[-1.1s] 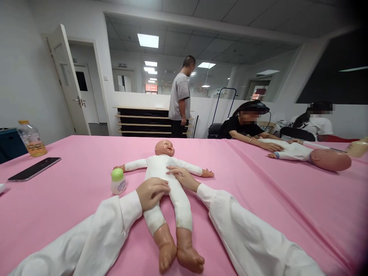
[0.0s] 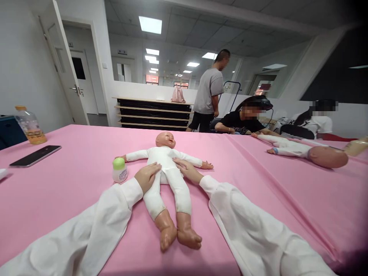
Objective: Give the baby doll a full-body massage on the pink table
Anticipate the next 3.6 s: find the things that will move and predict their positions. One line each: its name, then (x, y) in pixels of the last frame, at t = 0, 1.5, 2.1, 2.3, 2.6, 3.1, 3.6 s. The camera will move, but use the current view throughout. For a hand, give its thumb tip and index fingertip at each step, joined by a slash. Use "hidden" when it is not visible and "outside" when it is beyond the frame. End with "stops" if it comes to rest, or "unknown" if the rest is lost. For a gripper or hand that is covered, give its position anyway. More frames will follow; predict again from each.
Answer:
left hand: (155, 173)/(163, 167) (161, 173)/(168, 172) (161, 161)/(165, 157) (156, 160)/(158, 154) (152, 162)/(154, 156) (150, 161)/(152, 156) (155, 150)/(154, 147)
right hand: (175, 165)/(170, 160) (170, 162)/(165, 162) (163, 148)/(159, 148) (170, 149)/(166, 147) (175, 158)/(172, 154) (178, 159)/(174, 155) (174, 152)/(174, 148)

